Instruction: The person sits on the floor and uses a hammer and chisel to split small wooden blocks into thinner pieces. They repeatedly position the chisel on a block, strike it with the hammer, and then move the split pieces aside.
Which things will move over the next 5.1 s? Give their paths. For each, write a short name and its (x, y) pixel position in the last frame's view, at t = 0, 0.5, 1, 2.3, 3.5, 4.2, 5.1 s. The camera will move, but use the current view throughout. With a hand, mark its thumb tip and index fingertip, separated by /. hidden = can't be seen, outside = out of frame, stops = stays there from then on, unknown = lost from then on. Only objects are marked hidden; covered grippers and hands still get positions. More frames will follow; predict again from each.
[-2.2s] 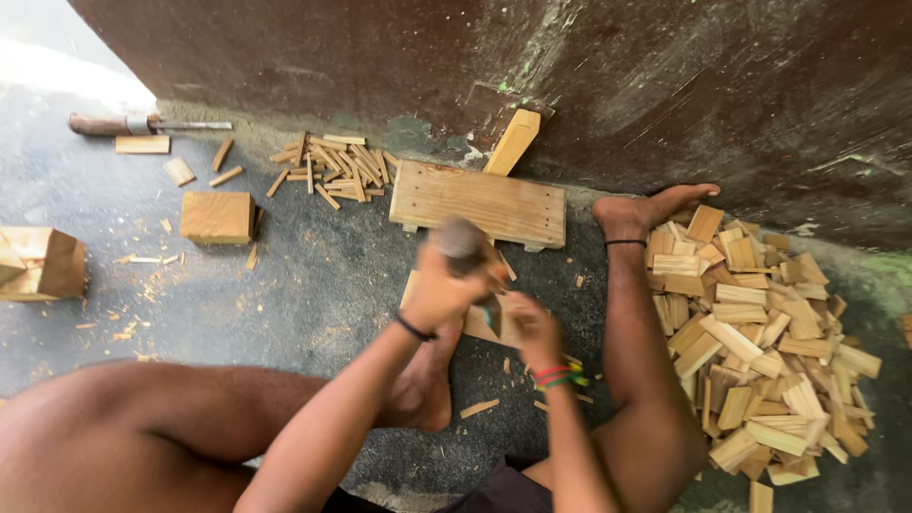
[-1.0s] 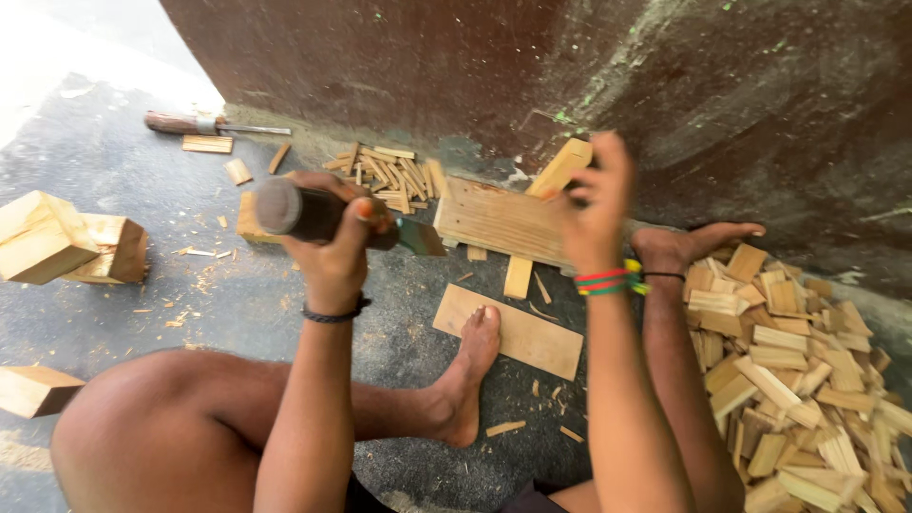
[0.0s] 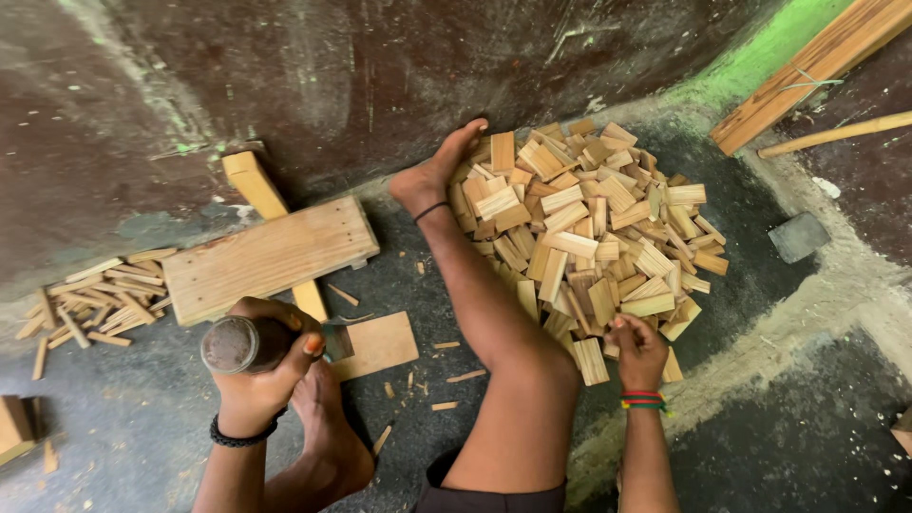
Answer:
chisel with dark wooden handle and teal blade: (264, 342) (329, 317) (353, 317) (287, 389) (292, 409) (330, 383) (424, 343)
small flat wooden block: hidden hidden hidden (644, 181) (377, 319) hidden hidden
left hand: (315, 338)/(290, 325) (387, 320)/(366, 303) (405, 314)/(383, 303) (335, 371)/(310, 353) (343, 396)/(306, 386) (372, 381)/(335, 358) (436, 377)/(437, 338)
right hand: (621, 323)/(620, 318) (630, 293)/(631, 285) (623, 255)/(628, 252) (622, 206)/(641, 182) (392, 339)/(388, 326) (444, 148)/(445, 147) (446, 301)/(447, 292)

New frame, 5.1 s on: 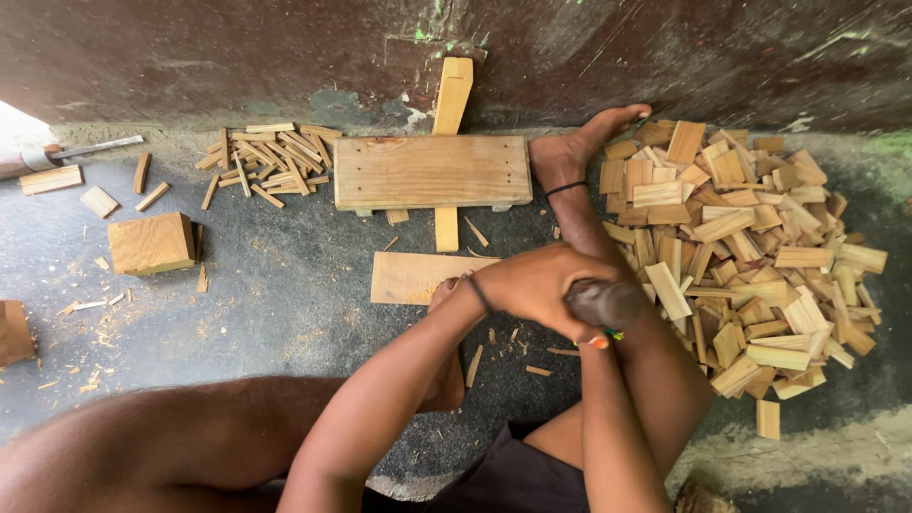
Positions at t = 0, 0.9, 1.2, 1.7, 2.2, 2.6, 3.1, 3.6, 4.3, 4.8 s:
chisel with dark wooden handle and teal blade: (591, 301) (590, 285) (595, 200) (593, 262) (575, 234) (563, 241) (548, 250) (566, 279) (561, 295) (584, 300)
left hand: (595, 337)/(605, 301) (587, 322)/(608, 283) (631, 220)/(624, 175) (611, 281)/(605, 240) (598, 269)/(598, 219) (586, 295)/(594, 247) (565, 277)/(567, 229) (574, 300)/(577, 259) (579, 315)/(579, 267) (604, 324)/(605, 278)
right hand: (559, 268)/(563, 259) (586, 254)/(588, 247) (612, 249)/(610, 244) (845, 202)/(822, 195) (615, 174)/(621, 181) (462, 194)/(497, 215) (565, 201)/(564, 206) (715, 173)/(702, 167) (748, 229)/(633, 229) (772, 253)/(672, 235)

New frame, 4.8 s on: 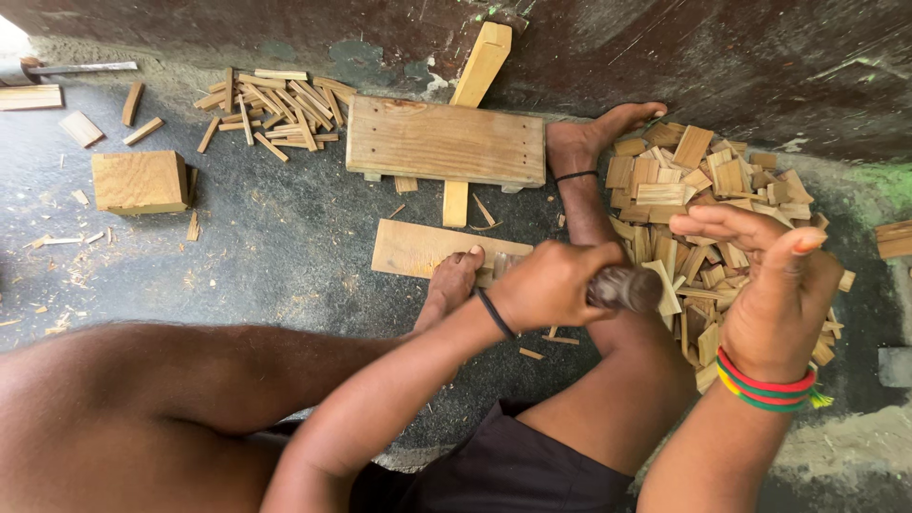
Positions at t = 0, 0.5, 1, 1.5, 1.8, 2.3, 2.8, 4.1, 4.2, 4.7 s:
chisel with dark wooden handle and teal blade: (598, 285) (562, 171) (583, 234) (559, 250) (548, 258) (579, 258) (580, 228) (557, 231) (544, 239) (522, 228)
left hand: (614, 308)/(621, 265) (604, 186)/(591, 139) (603, 259)/(600, 216) (587, 266)/(591, 203) (564, 294)/(570, 261) (592, 284)/(595, 239) (591, 254)/(589, 205) (559, 271)/(562, 226) (558, 266)/(559, 221) (535, 273)/(530, 243)
right hand: (813, 239)/(699, 226) (755, 266)/(693, 233) (850, 264)/(754, 204) (541, 204)/(557, 222) (531, 183)/(532, 211) (659, 188)/(587, 212) (650, 173)/(608, 187) (538, 111)/(548, 117) (682, 40)/(627, 85) (557, 144)/(543, 142)

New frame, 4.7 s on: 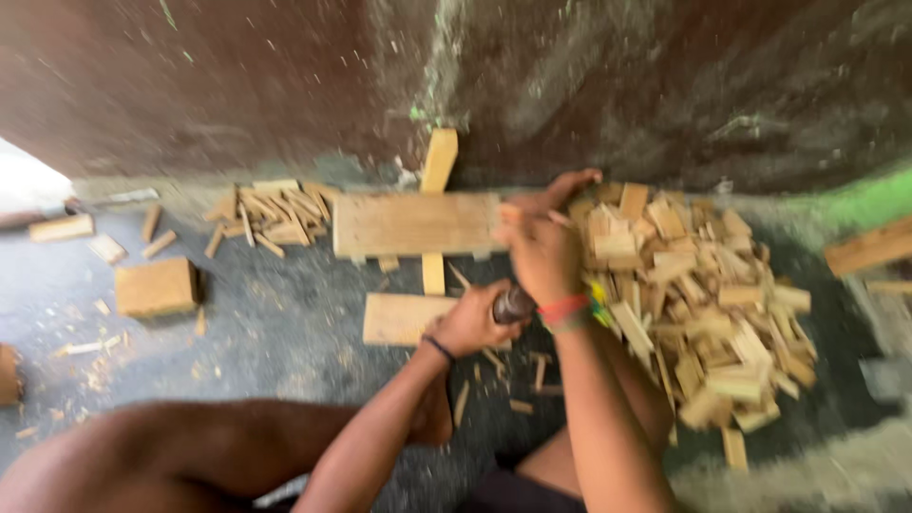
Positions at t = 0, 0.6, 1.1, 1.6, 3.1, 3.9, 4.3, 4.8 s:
chisel with dark wooden handle and teal blade: (509, 306) (505, 318) (492, 311) (494, 314) (535, 318) (539, 325) (517, 319) (493, 313)
left hand: (525, 345)/(518, 319) (529, 335)/(510, 308) (523, 325)/(502, 304) (517, 331)/(498, 306) (555, 339)/(544, 311) (552, 343)/(548, 314) (546, 356)/(552, 315) (521, 330)/(511, 310)
right hand: (511, 237)/(507, 235) (483, 353)/(482, 336) (474, 350)/(479, 344) (476, 349)/(483, 351) (533, 349)/(533, 344) (661, 230)/(638, 223) (434, 272)/(497, 273) (565, 290)/(552, 294)

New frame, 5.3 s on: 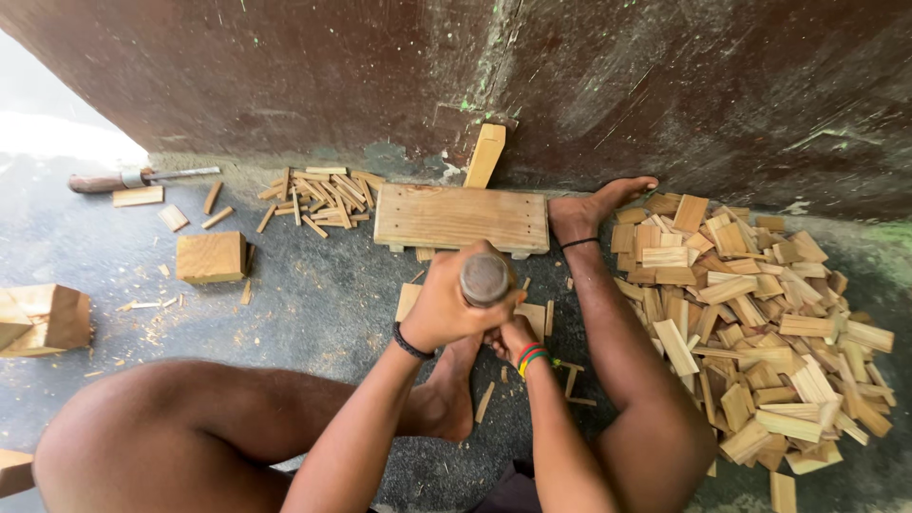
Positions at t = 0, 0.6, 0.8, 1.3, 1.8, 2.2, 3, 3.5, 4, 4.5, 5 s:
chisel with dark wooden handle and teal blade: (483, 282) (490, 288) (490, 284) (497, 290) (499, 291) (501, 289) (505, 295) (552, 309) (569, 309) (550, 307) (536, 307)
left hand: (520, 302)/(502, 284) (521, 305)/(500, 287) (520, 301)/(498, 285) (520, 311)/(502, 289) (523, 312)/(505, 290) (527, 311)/(507, 288) (524, 316)/(516, 281) (570, 332)/(566, 295) (580, 333)/(579, 295) (562, 328)/(556, 296) (552, 344)/(558, 306)
right hand: (494, 318)/(489, 330) (495, 325)/(499, 326) (496, 324)/(498, 327) (485, 328)/(490, 319) (488, 326)/(494, 314) (489, 323)/(494, 314) (492, 323)/(494, 318) (554, 320)/(559, 317) (583, 314)/(585, 307) (667, 222)/(654, 198) (505, 254)/(525, 260)

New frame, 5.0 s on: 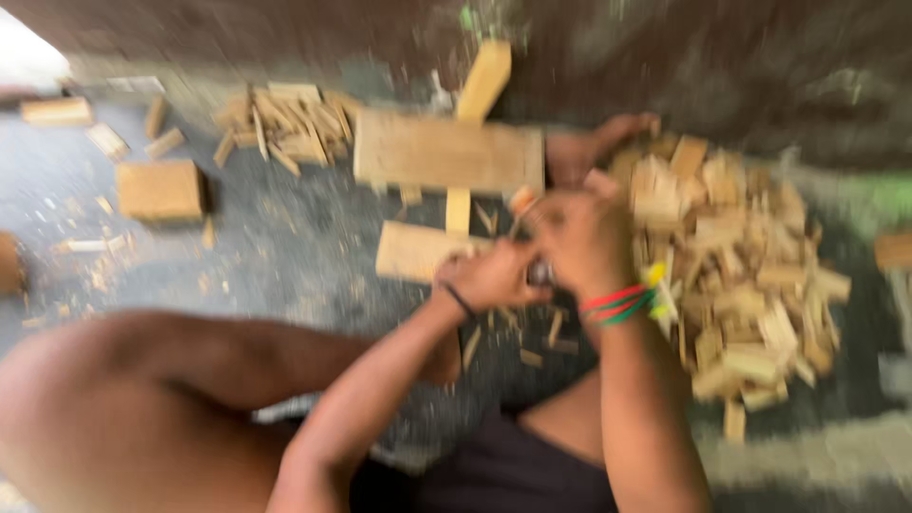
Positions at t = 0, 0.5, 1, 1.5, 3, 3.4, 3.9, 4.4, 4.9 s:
chisel with dark wooden handle and teal blade: (539, 272) (559, 287) (534, 289) (504, 249) (539, 265) (545, 270) (546, 244) (557, 227) (530, 247)
left hand: (552, 310)/(561, 272) (568, 309)/(570, 268) (561, 309)/(559, 282) (537, 275)/(522, 246) (564, 286)/(553, 256) (563, 295)/(554, 265) (561, 271)/(569, 239) (579, 249)/(586, 204) (543, 274)/(548, 237)
right hand: (520, 215)/(537, 223) (627, 224)/(603, 218) (526, 211)/(511, 240) (528, 277)/(521, 270) (556, 287)/(551, 271) (557, 289)/(558, 287) (558, 276)/(556, 277) (672, 225)/(657, 229) (587, 151)/(587, 147)

